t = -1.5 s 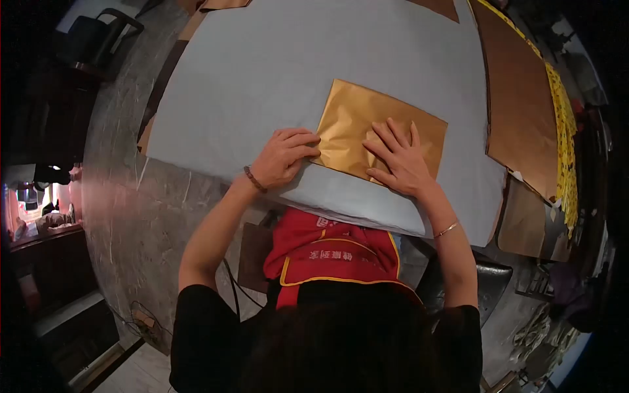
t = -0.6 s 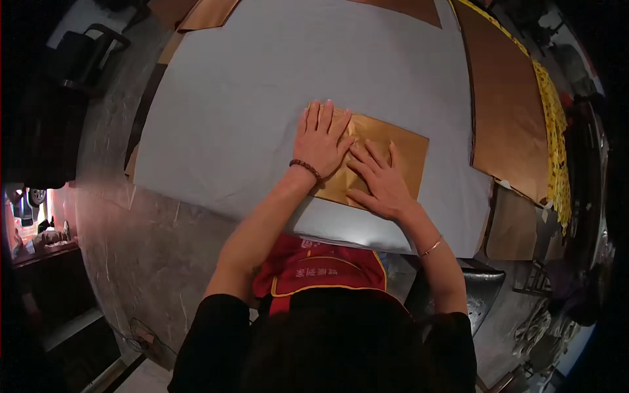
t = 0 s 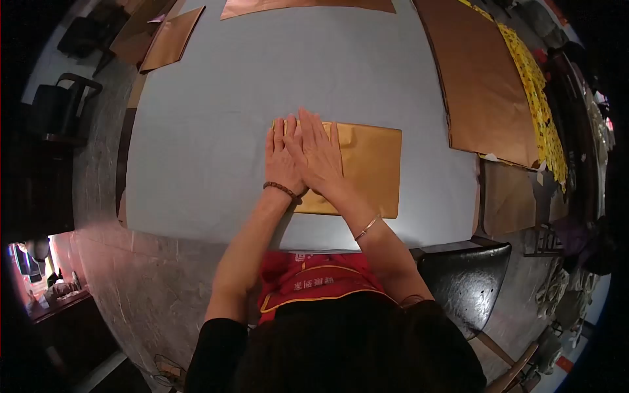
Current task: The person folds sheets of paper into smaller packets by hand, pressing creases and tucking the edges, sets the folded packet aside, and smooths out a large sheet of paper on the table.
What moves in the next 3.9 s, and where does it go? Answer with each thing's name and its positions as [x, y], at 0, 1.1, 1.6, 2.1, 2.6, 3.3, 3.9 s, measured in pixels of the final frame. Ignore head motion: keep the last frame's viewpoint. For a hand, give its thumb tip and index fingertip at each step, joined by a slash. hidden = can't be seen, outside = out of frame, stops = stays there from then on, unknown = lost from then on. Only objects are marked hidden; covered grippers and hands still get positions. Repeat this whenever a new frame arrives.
folded gold paper packet: [348, 169] [339, 164] [333, 161] [337, 158] [337, 158] [338, 155] [332, 159]
left hand: [310, 153]/[302, 120] [306, 146]/[280, 118] [298, 144]/[271, 119] [296, 144]/[269, 119] [290, 166]/[262, 143] [289, 156]/[268, 143] [275, 163]/[277, 154]
right hand: [286, 142]/[301, 112] [368, 151]/[386, 128] [367, 156]/[385, 131] [323, 205]/[328, 165] [319, 217]/[327, 167] unknown

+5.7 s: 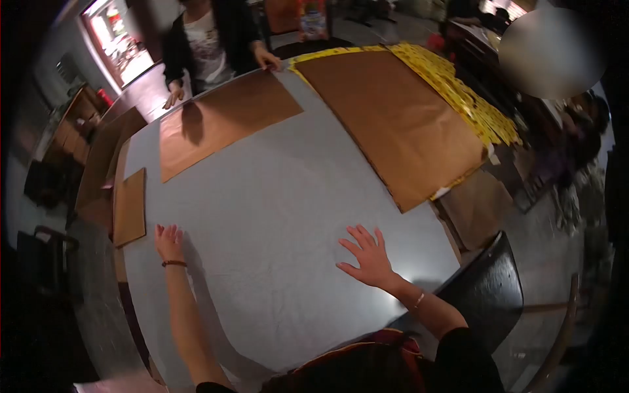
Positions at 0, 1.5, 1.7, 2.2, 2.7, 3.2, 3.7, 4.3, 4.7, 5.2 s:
large brown and gold paper sheet: [393, 120] [408, 124] [412, 122] [407, 121] stops
left hand: [171, 228]/[168, 224] [394, 171]/[406, 165] [400, 169]/[403, 167] [403, 164]/[400, 165] [403, 163]/[399, 164] [400, 162]/[397, 164] [404, 162]/[400, 163] [402, 159]/[398, 162] [402, 164]/[402, 161] [401, 164]/[400, 163]
right hand: [342, 266]/[344, 242] [424, 179]/[422, 179] [433, 177]/[434, 175] [421, 195]/[426, 188] [416, 192]/[419, 186] [415, 186]/[417, 181] [426, 166]/[426, 165] [415, 196]/[421, 190] [423, 170]/[425, 170] [420, 171]/[424, 161]

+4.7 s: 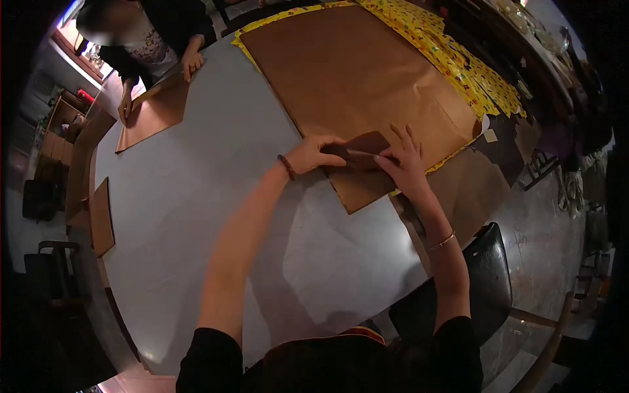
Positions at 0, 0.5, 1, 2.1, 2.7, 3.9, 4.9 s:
large brown and gold paper sheet: [359, 86] [357, 87] [357, 87] [347, 90] [317, 109] [214, 340] [216, 307]
left hand: [345, 154]/[348, 148] [346, 152]/[347, 150] [355, 170]/[361, 164] [346, 175]/[357, 170] [346, 257]/[355, 249] [223, 379]/[233, 364] [207, 377]/[195, 363]
right hand: [378, 160]/[383, 158] [373, 161]/[381, 147] [371, 172]/[372, 160] [380, 177]/[363, 162] [276, 158]/[278, 149] [426, 330]/[412, 294] [357, 322]/[356, 301]

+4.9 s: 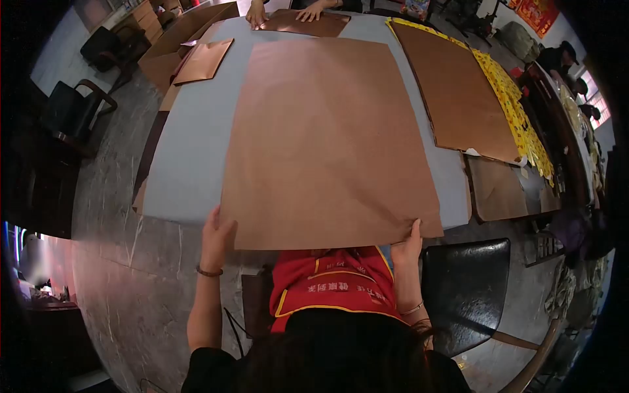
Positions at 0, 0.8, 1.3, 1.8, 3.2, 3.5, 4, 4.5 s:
large brown and gold paper sheet: [324, 140] [328, 142] [324, 142] [322, 145] [334, 156] [326, 140] [325, 134] [322, 115]
left hand: [232, 220]/[226, 203] [224, 221]/[213, 201] [219, 219]/[211, 202] [219, 221]/[210, 203] [230, 214]/[221, 201] [222, 226]/[214, 209] [222, 227]/[217, 211] [275, 125]/[277, 101]
right hand: [419, 219]/[417, 211] [428, 215]/[430, 206] [425, 217]/[425, 205] [425, 219]/[427, 208] [432, 229]/[436, 220] [431, 225]/[434, 219] [360, 222]/[357, 185] [360, 226]/[355, 187]

